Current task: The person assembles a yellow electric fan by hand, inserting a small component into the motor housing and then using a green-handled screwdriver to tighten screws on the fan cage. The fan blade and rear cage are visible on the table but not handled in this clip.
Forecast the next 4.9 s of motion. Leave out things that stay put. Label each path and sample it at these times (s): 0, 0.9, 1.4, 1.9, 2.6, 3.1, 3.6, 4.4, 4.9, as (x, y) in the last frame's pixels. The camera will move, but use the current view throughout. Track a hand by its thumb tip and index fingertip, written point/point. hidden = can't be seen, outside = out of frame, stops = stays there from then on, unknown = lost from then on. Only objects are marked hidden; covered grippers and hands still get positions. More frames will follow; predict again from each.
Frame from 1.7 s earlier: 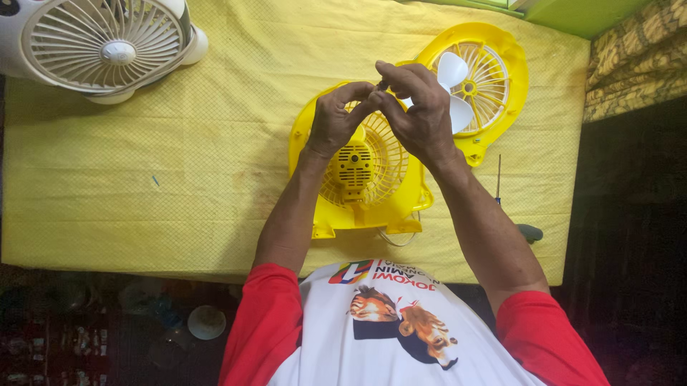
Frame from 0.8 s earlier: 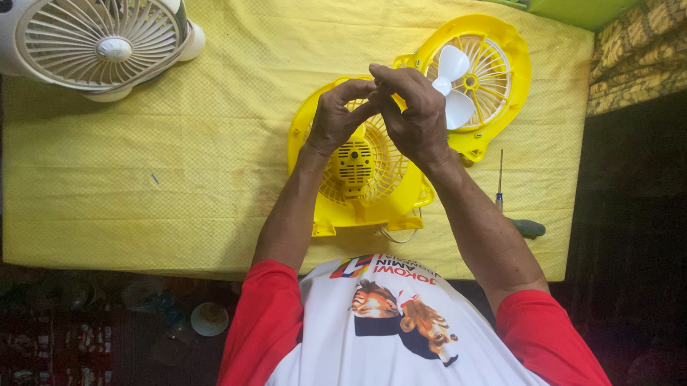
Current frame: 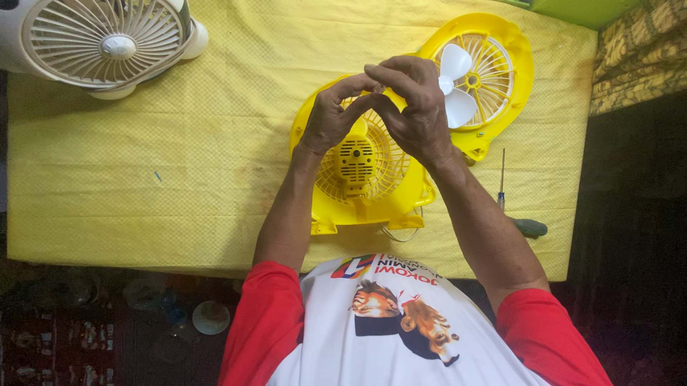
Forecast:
stubby red screwdriver: (379, 89) (382, 90) (380, 95) (378, 99) (376, 103) (378, 105) (402, 145) (368, 163) (369, 163)
small plug on white cord: (371, 93) (374, 93) (372, 97) (371, 98) (368, 104) (368, 106) (389, 145) (360, 162) (359, 163)
left hand: (375, 99)/(378, 85) (375, 106)/(377, 89) (374, 106)/(374, 90) (377, 107)/(373, 93) (371, 111)/(372, 100) (373, 112)/(371, 103) (385, 155)/(387, 143) (360, 170)/(361, 161) (358, 170)/(359, 161)
right hand: (377, 96)/(375, 69) (375, 101)/(375, 72) (373, 105)/(373, 76) (373, 102)/(375, 74) (377, 105)/(376, 78) (375, 108)/(377, 77) (400, 142)/(411, 117) (368, 162)/(371, 142) (364, 164)/(369, 143)

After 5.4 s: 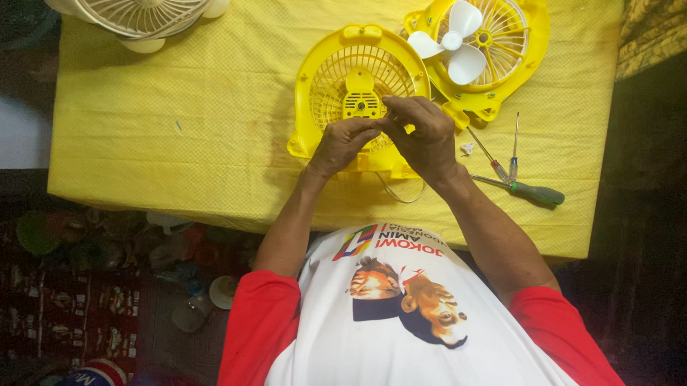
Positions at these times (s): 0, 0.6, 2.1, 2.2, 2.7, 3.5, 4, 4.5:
right hand: (379, 122)/(387, 100) (383, 122)/(380, 99) (382, 126)/(376, 101) (380, 130)/(377, 103) (382, 119)/(379, 98) (370, 124)/(374, 103) (375, 131)/(359, 105) (376, 130)/(362, 108)

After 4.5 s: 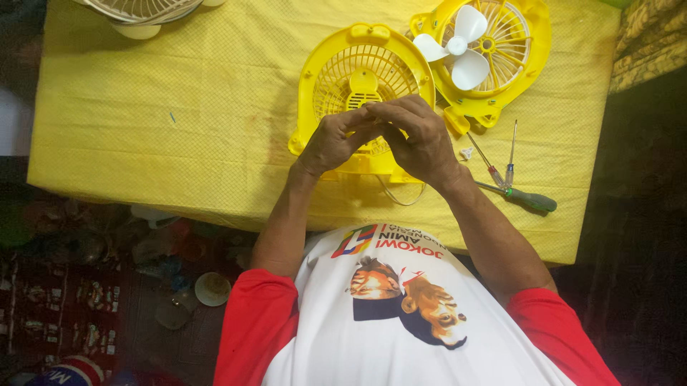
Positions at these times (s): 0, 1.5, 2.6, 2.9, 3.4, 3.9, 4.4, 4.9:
right hand: (381, 129)/(369, 106) (380, 128)/(374, 108) (382, 123)/(382, 103) (385, 126)/(385, 107) (384, 126)/(387, 107) (389, 123)/(392, 104) (389, 127)/(390, 107) (390, 127)/(389, 96)

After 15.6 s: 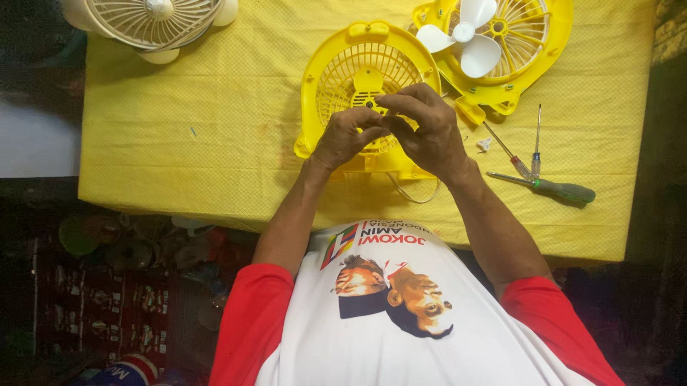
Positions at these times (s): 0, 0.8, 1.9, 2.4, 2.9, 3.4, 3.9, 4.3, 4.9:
green-handled screwdriver: (551, 189) (551, 189) (551, 189) (551, 189) (551, 189) (522, 175) (522, 178) (553, 165) (477, 88)
stubby red screwdriver: (384, 116) (390, 119) (423, 124) (511, 170) (494, 161) (501, 163) (508, 165) (515, 167) hidden
small plug on white cord: (380, 123) (385, 125) (404, 126) (474, 139) (473, 155) (490, 168) (495, 169) (515, 157) (434, 104)
left hand: (387, 131)/(384, 121) (384, 131)/(387, 121) (404, 131)/(399, 123) (472, 142)/(475, 140) (475, 160)/(475, 156) (488, 175)/(491, 169) (491, 173)/(495, 170) (513, 161)/(524, 155) (440, 112)/(444, 97)
right hand: (386, 121)/(382, 98) (395, 117)/(386, 92) (423, 130)/(435, 110) (510, 178)/(515, 164) (498, 163)/(499, 159) (527, 183)/(526, 169) (531, 183)/(531, 176) (557, 174)/(568, 160) (462, 93)/(489, 55)

